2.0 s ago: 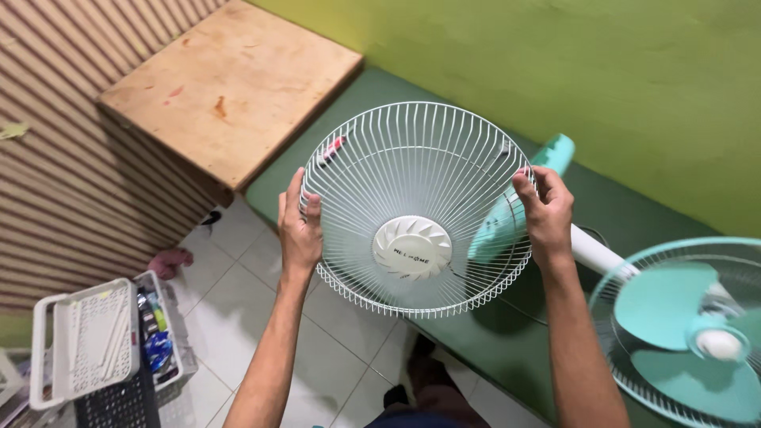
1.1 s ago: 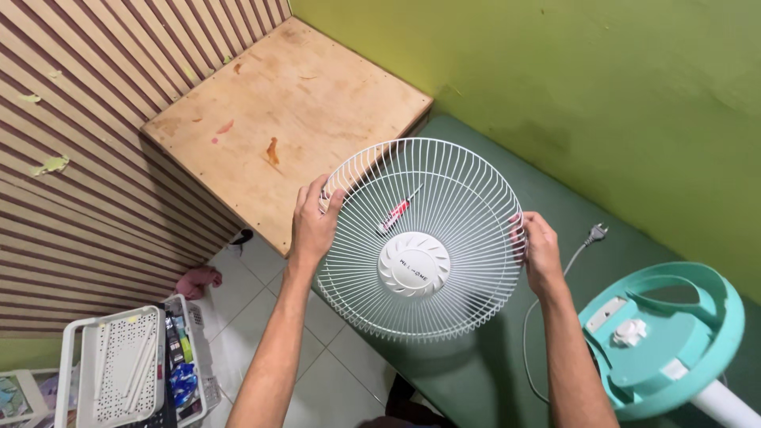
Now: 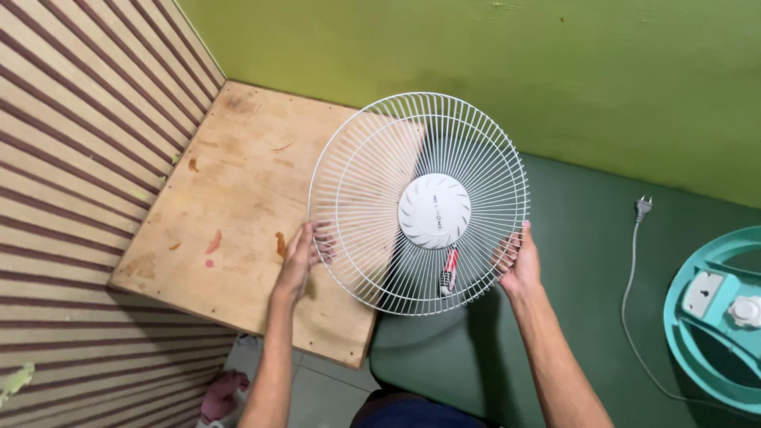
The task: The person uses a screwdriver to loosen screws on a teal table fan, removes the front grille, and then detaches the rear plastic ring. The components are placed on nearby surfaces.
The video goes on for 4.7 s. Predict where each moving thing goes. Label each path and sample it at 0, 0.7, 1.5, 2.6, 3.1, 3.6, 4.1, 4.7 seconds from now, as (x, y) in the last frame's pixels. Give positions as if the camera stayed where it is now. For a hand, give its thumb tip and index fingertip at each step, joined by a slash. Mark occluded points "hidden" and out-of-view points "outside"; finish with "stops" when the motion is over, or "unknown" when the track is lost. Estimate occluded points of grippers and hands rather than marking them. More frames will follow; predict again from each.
white wire front fan grille: (422, 204) (354, 204) (270, 191) (262, 217) (259, 219) (251, 209) stops
left hand: (305, 225)/(327, 223) (246, 231)/(261, 223) (202, 206)/(165, 178) (203, 219)/(186, 200) (202, 221)/(184, 200) (262, 206)/(247, 176) (375, 304)/(379, 268) outside
right hand: (528, 220)/(519, 245) (456, 212)/(445, 216) (333, 211)/(355, 204) (308, 229)/(335, 229) (305, 233)/(322, 236) (348, 218)/(343, 222) (469, 332)/(464, 323) outside

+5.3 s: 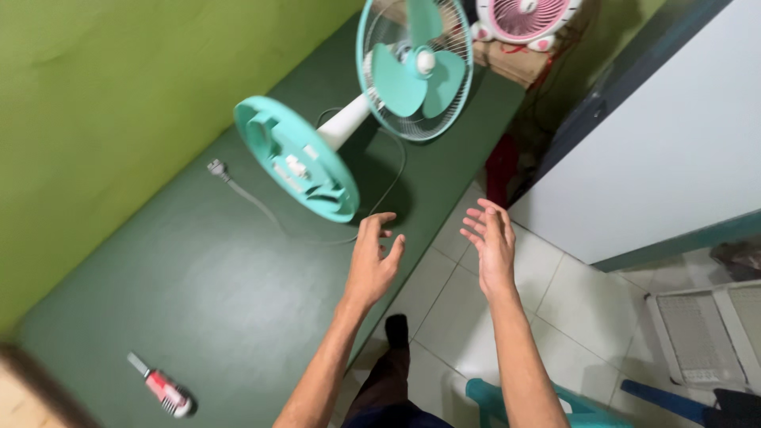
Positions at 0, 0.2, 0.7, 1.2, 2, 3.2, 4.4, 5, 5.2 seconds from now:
teal three-blade fan propeller: (421, 62) (421, 62) (421, 62) (421, 62) (418, 66) (420, 71) (414, 80) (415, 82) (419, 69)
left hand: (401, 239)/(392, 216) (421, 187)/(417, 174) (433, 104)/(433, 95) (440, 42)/(438, 37) (425, 27)/(414, 8) (424, 35)/(416, 42) (434, 62)/(419, 43) (430, 63)/(413, 46) (416, 40)/(407, 31)
right hand: (492, 210)/(479, 202) (501, 163)/(487, 162) (498, 84)/(485, 87) (487, 34)/(480, 35) (435, 40)/(435, 31) (432, 37)/(436, 25) (435, 42)/(444, 44) (432, 45)/(441, 45) (433, 28)/(445, 31)

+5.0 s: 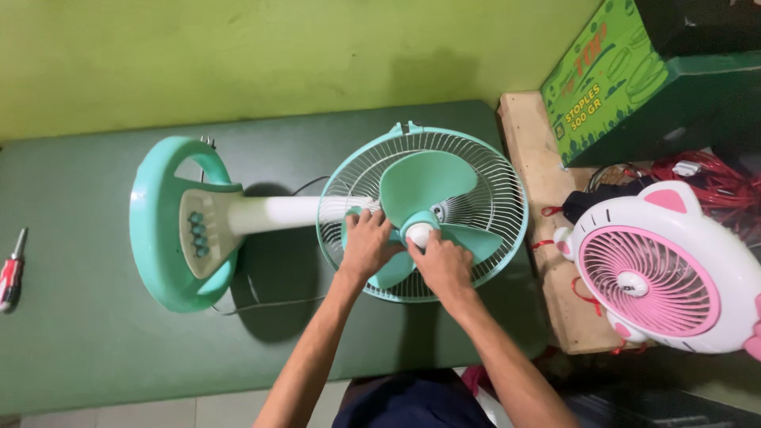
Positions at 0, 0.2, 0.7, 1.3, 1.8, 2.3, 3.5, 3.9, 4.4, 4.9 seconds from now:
teal plastic fan ring: (422, 214) (422, 214) (412, 204) (416, 224) (402, 244) (325, 282) outside outside outside outside
teal three-blade fan propeller: (420, 232) (424, 228) (417, 216) (417, 216) (417, 216) (417, 216) (417, 216) hidden hidden hidden
left hand: (401, 248)/(396, 219) (382, 225)/(380, 209) (344, 152)/(345, 144) (341, 175)/(339, 160) (324, 216)/(316, 199) (252, 258)/(244, 238) outside outside outside outside
right hand: (408, 239)/(432, 241) (412, 229)/(437, 237) (472, 133)/(471, 118) (480, 167)/(479, 153) (441, 182)/(436, 170) (340, 213)/(329, 200) outside outside outside outside

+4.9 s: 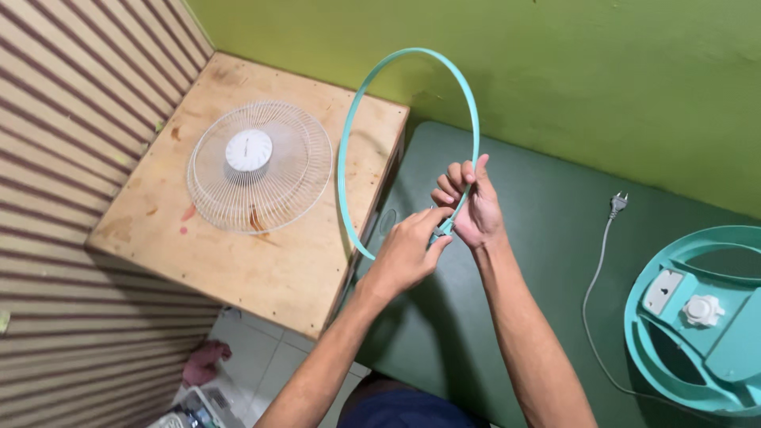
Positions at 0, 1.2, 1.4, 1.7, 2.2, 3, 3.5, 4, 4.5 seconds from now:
teal plastic fan ring: (408, 155) (374, 120) (379, 125) (405, 138) (413, 169) (406, 157) (410, 154) (429, 170) (469, 194)
flag-patterned screwdriver: hidden (437, 254) (466, 238) (536, 215) (484, 225) (489, 215) (494, 209) (505, 232) (538, 253)
left hand: (449, 239)/(449, 211) (427, 167)/(421, 146) (423, 159)/(416, 138) (410, 145)/(402, 132) (402, 156)/(398, 148) (409, 159)/(399, 148) (411, 165)/(400, 153) (425, 196)/(417, 184) (462, 227)/(453, 213)
right hand: (488, 154)/(469, 182) (439, 265)/(451, 263) (471, 248)/(477, 248) (530, 229)/(548, 226) (480, 238)/(504, 221) (510, 218)/(533, 200) (538, 211)/(537, 203) (556, 247)/(561, 236) (608, 269)/(607, 253)

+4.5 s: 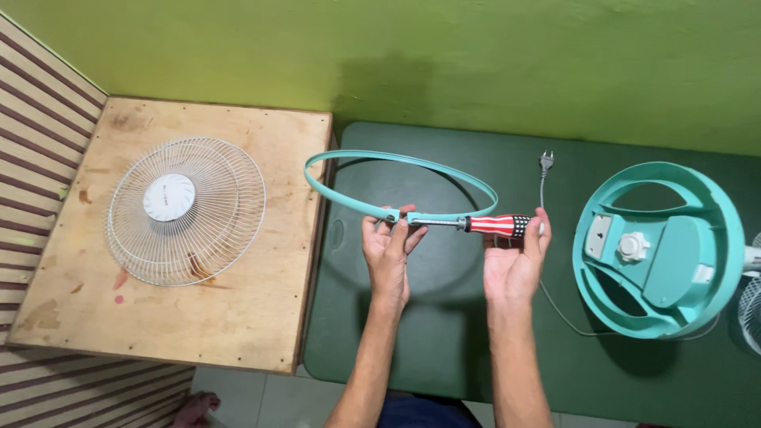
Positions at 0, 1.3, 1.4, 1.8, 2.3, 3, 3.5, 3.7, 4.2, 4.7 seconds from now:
teal plastic fan ring: (401, 185) (451, 179) (453, 179) stops
flag-patterned screwdriver: (482, 224) (525, 218) (526, 220) (530, 214) stops
left hand: (403, 219)/(391, 208) (458, 218)/(443, 208) (461, 217)/(444, 206) stops
right hand: (542, 223)/(539, 209) (582, 221)/(577, 201) (589, 221)/(579, 207) (596, 214)/(584, 199) (600, 209)/(595, 193) (590, 210)/(593, 195) (589, 207)/(582, 200) (592, 209)/(587, 197) (589, 208)/(594, 192) (585, 219)/(587, 201)

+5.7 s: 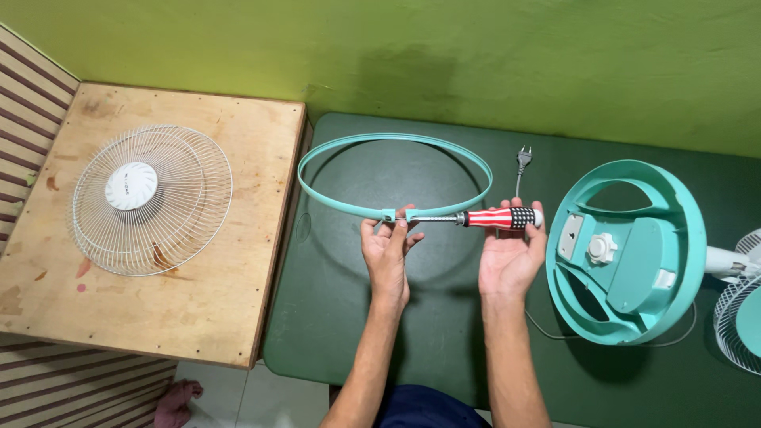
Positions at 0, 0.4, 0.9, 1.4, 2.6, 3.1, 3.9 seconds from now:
teal plastic fan ring: (395, 176) (395, 176) (388, 184) (370, 191) (312, 192) (305, 191) (299, 187)
flag-patterned screwdriver: (479, 219) (480, 216) (476, 217) (458, 226) (403, 250) (392, 242) (384, 241)
left hand: (402, 220)/(389, 213) (404, 220)/(391, 213) (394, 224)/(381, 218) (376, 233)/(363, 225) (313, 238)/(305, 226) (304, 237)/(299, 226) (300, 234)/(292, 224)
right hand: (533, 224)/(538, 201) (536, 220)/(544, 199) (535, 218)/(537, 204) (518, 228)/(521, 205) (450, 256)/(459, 243) (439, 248)/(453, 235) (427, 249)/(436, 235)

